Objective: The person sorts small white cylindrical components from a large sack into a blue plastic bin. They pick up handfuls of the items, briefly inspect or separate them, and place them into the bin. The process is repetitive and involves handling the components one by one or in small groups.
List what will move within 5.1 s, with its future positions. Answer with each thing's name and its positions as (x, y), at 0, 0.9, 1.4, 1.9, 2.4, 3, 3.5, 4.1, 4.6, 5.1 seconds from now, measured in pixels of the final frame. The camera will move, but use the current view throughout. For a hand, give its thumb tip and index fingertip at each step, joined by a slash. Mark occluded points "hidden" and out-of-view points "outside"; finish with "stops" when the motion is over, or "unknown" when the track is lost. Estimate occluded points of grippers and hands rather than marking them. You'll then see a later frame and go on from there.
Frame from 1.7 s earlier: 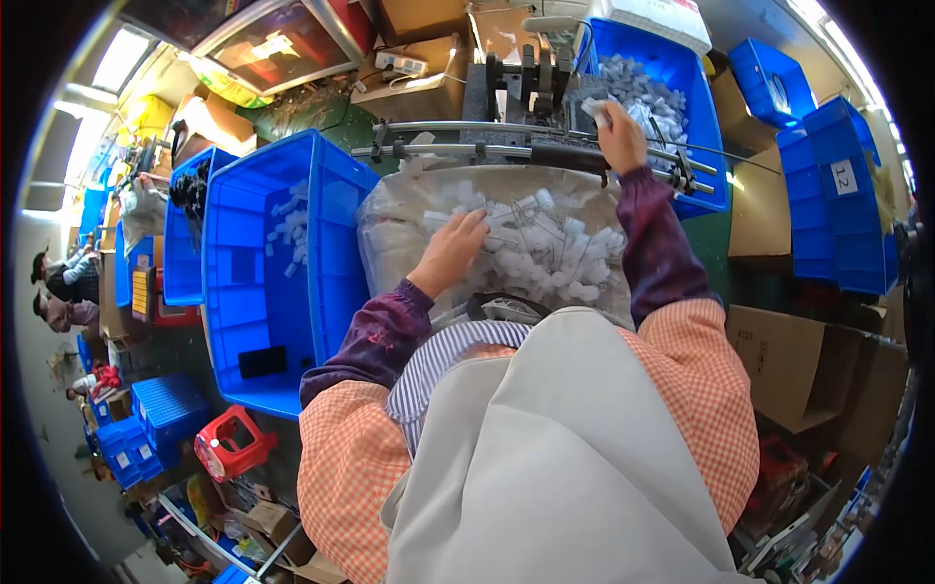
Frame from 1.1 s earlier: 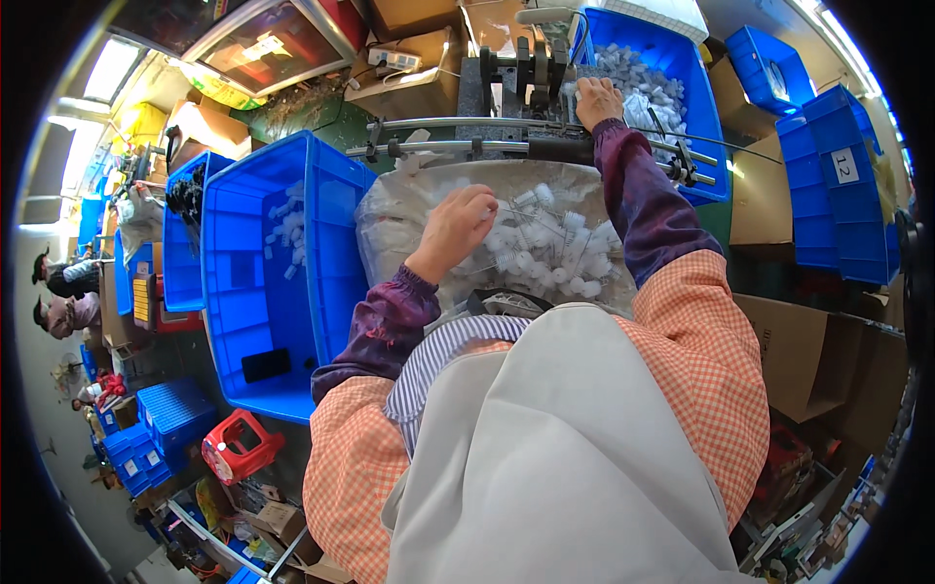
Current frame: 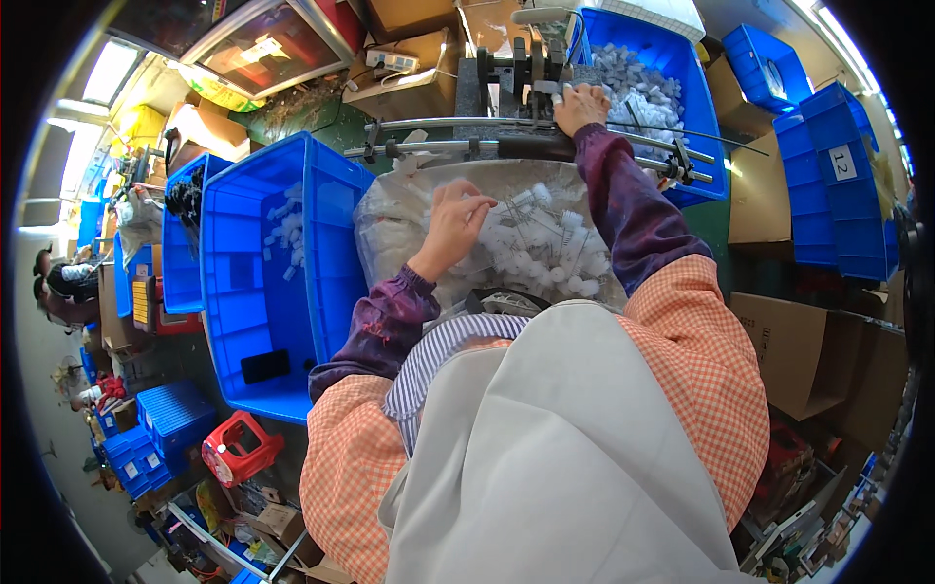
white cylindrical component with wire: (558, 98) (657, 84) hidden hidden hidden hidden hidden hidden hidden hidden
white cylindrical component with wire: (476, 212) (502, 189) (575, 96) (569, 89) (570, 89) (571, 90) (578, 92) (548, 95) (592, 82) hidden
white cylindrical component with wire: hidden hidden hidden hidden hidden hidden hidden (463, 189) (493, 182) (552, 130)
left hand: (484, 209)/(490, 205) (499, 180)/(507, 175) (482, 212)/(471, 185) (472, 220)/(468, 200) (469, 218)/(474, 197) (470, 217)/(474, 195) (471, 214)/(473, 194) (470, 192)/(465, 174) (493, 186)/(486, 173) (517, 187)/(507, 161)
right hand: (556, 99)/(566, 94) (639, 95)/(644, 90) (581, 104)/(574, 96) (574, 91)/(572, 86) (575, 92)/(573, 87) (572, 91)/(573, 86) (582, 95)/(587, 91) (551, 98)/(554, 92) (619, 91)/(619, 88) (555, 134)/(546, 125)

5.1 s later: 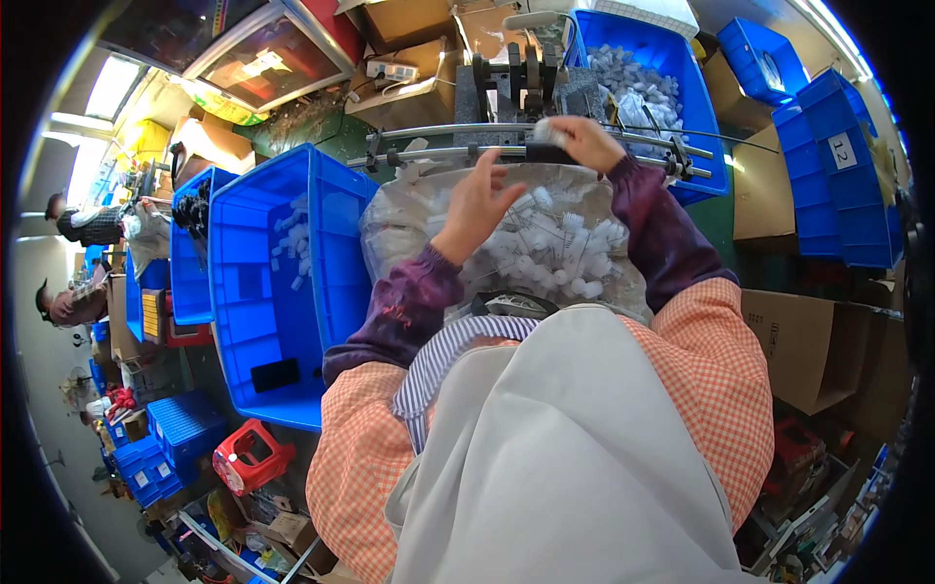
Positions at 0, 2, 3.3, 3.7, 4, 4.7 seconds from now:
white cylindrical component with wire: (549, 133) (545, 96) hidden hidden hidden hidden
white cylindrical component with wire: hidden (479, 213) (543, 167) (587, 125) (605, 114) (593, 103)
left hand: (517, 191)/(506, 166) (487, 209)/(487, 202) (518, 186)/(514, 181) (487, 260)/(482, 222) (485, 247)/(480, 221) (461, 223)/(464, 207)
right hand: (552, 137)/(544, 129) (545, 102)/(549, 97) (549, 172)/(538, 160) (586, 126)/(580, 120) (603, 114)/(602, 105) (595, 106)/(590, 94)

